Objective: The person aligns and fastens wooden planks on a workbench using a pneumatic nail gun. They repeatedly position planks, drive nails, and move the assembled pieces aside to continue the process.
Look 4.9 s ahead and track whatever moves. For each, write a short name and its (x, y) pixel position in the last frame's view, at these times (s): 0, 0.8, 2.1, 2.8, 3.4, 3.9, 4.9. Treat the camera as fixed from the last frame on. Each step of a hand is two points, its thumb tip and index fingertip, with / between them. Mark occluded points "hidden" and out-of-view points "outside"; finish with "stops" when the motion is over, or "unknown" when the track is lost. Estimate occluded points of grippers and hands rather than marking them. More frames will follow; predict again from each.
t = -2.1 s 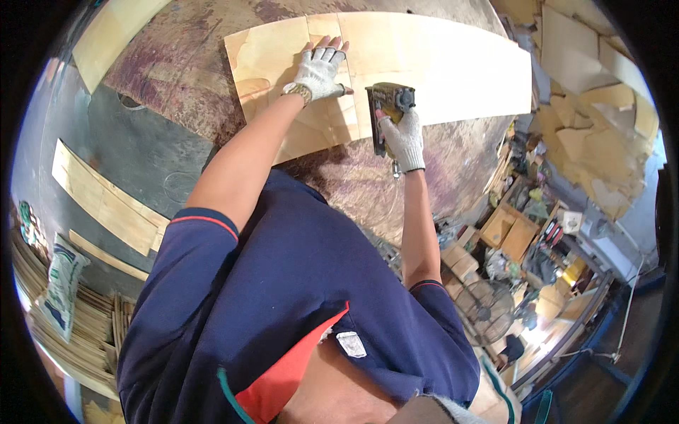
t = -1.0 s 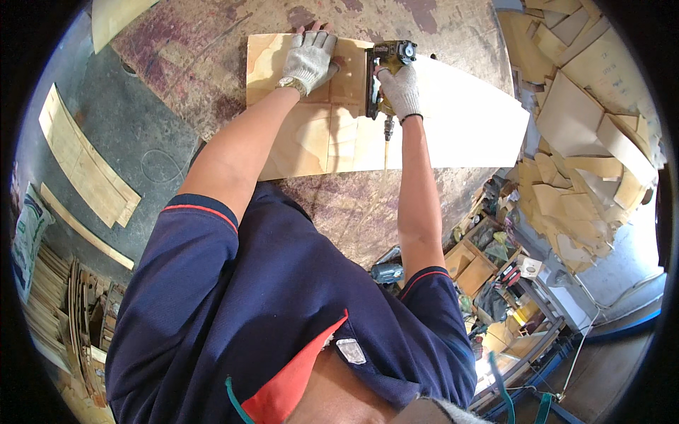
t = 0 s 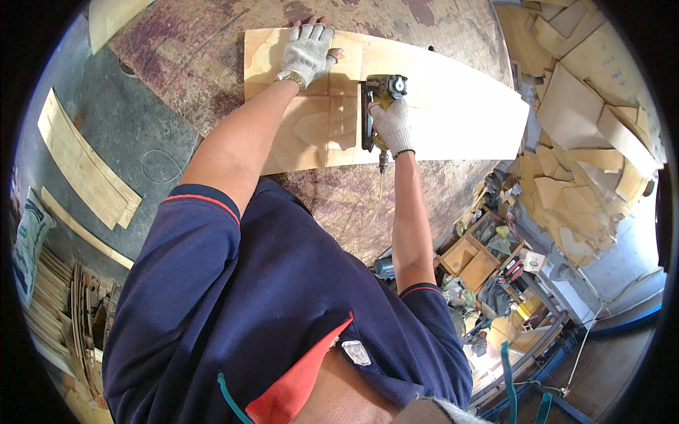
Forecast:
yellow and black pneumatic nail gun: (382, 101) (379, 128) (371, 170) (377, 162) (381, 96) (387, 79) (390, 75)
right hand: (372, 104)/(376, 99) (369, 137)/(371, 131) (361, 175)/(364, 172) (366, 166)/(369, 164) (368, 100)/(374, 96) (371, 82)/(375, 83) (377, 77)/(381, 84)

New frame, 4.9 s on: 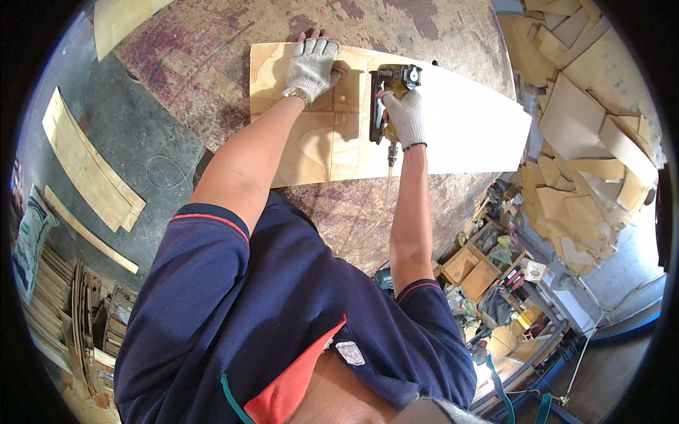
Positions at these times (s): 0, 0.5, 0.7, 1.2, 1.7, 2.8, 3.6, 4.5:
yellow and black pneumatic nail gun: (394, 91) (399, 130) (395, 189) (365, 229) (365, 229) (365, 229) (365, 229) (377, 228)
curved patchwork plywood panel: (400, 117) (401, 117) (399, 119) (400, 116) (425, 121) (403, 149) (318, 122) (389, 111)
left hand: (338, 65)/(332, 42) (339, 61)/(331, 42) (339, 62)/(329, 41) (289, 44)/(277, 17) (314, 29)/(288, 10) (220, 85)/(220, 68) (70, 107)/(74, 108) (252, 124)/(247, 119)
right hand: (381, 92)/(384, 99) (385, 131)/(392, 134) (382, 190)/(401, 186) (335, 198)/(350, 197) (288, 154)/(313, 155) (382, 176)/(379, 167) (297, 188)/(299, 171) (387, 194)/(392, 192)

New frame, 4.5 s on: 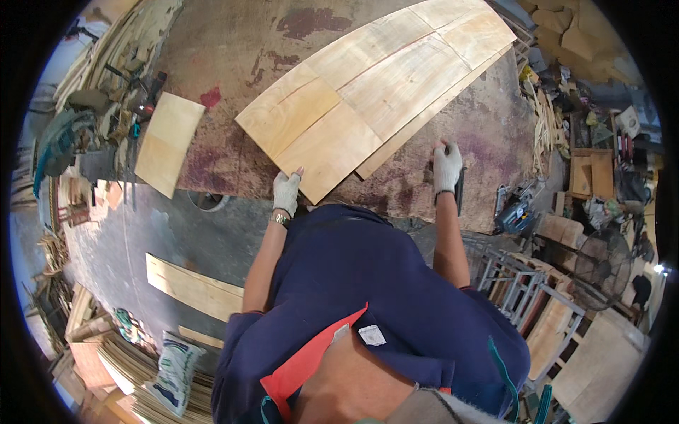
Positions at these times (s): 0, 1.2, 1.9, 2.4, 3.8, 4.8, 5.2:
yellow and black pneumatic nail gun: (454, 178) (418, 153) (412, 138) (412, 145) (387, 116) (368, 95) (360, 88)
left hand: (300, 170)/(297, 171) (324, 178)/(314, 180) (322, 180)/(305, 183) (342, 180)/(331, 153) (346, 178)/(334, 158) stops
right hand: (435, 144)/(442, 141) (413, 160)/(417, 149) (408, 145)/(413, 135) (410, 153)/(414, 141) (383, 123)/(388, 114) (367, 104)/(369, 101) (360, 94)/(362, 94)

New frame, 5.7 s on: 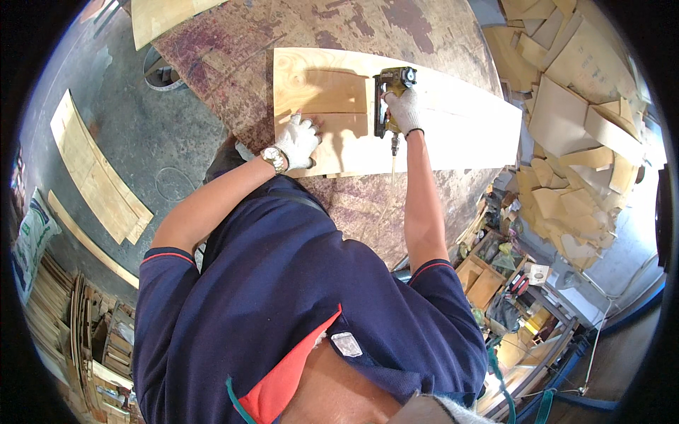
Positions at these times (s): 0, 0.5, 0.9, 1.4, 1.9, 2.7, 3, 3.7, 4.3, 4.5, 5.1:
yellow and black pneumatic nail gun: (393, 92) (392, 80) (394, 71) (396, 70) (395, 90) (387, 214) hidden hidden (385, 219) stops
curved patchwork plywood panel: (407, 114) (408, 113) (409, 113) (409, 112) (409, 114) (393, 116) (390, 118) (405, 128) stops
left hand: (311, 163)/(316, 137) (311, 165)/(318, 135) (310, 166)/(318, 135) (311, 166)/(318, 136) (311, 163)/(318, 135) (316, 151)/(315, 132) (228, 192)/(215, 184) (151, 263)/(151, 263) (92, 212)/(97, 217) (79, 206)/(85, 212) (44, 180)/(50, 184)
right hand: (385, 96)/(387, 94) (385, 84)/(388, 83) (388, 75)/(390, 75) (392, 72)/(391, 74) (390, 93)/(387, 95) (397, 178)/(414, 175) (330, 114)/(340, 94) (191, 155)/(189, 141) (138, 90)/(145, 87) (110, 80)/(115, 79) (64, 96)/(67, 93)

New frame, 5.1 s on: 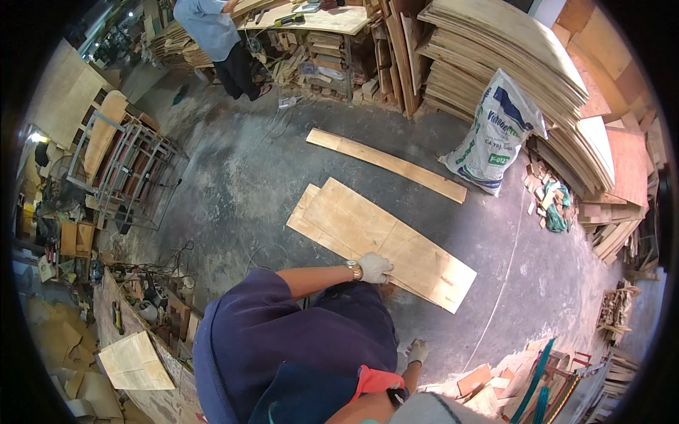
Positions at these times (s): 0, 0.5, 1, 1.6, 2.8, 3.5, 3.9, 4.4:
long tapered plywood panel: (388, 240) (388, 240) (388, 240) (388, 240) (469, 288) (521, 254) (444, 176) (338, 237)
left hand: (392, 279)/(384, 271) (429, 301)/(422, 292) (399, 354)/(387, 339) (383, 349)/(373, 330) (485, 341)/(496, 330) (529, 330)/(551, 315) (456, 284)/(448, 252) (339, 279)/(326, 267)
right hand: (415, 339)/(415, 339) (434, 338)/(434, 341) (442, 341)/(446, 341) (448, 310)/(452, 315) (528, 332)/(529, 344) (565, 295)/(549, 282) (449, 287)/(438, 291) (434, 286)/(416, 289)

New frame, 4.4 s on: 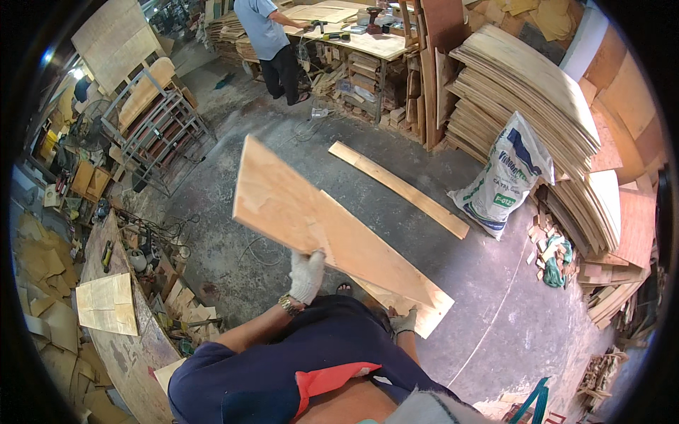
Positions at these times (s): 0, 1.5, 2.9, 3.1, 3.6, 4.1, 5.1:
long tapered plywood panel: (334, 233) (390, 243) (326, 235) stops
left hand: (320, 251)/(312, 239) (285, 208)/(293, 209) (215, 325)/(215, 322) (185, 331)/(187, 326) (155, 327)/(162, 320) (147, 323)/(155, 321) unknown
right hand: (417, 304)/(399, 305) (424, 312)/(420, 311) (318, 274)/(325, 276) (277, 271)/(285, 269) (286, 280)/(296, 279) (254, 201)/(261, 205) (241, 252)/(251, 254)

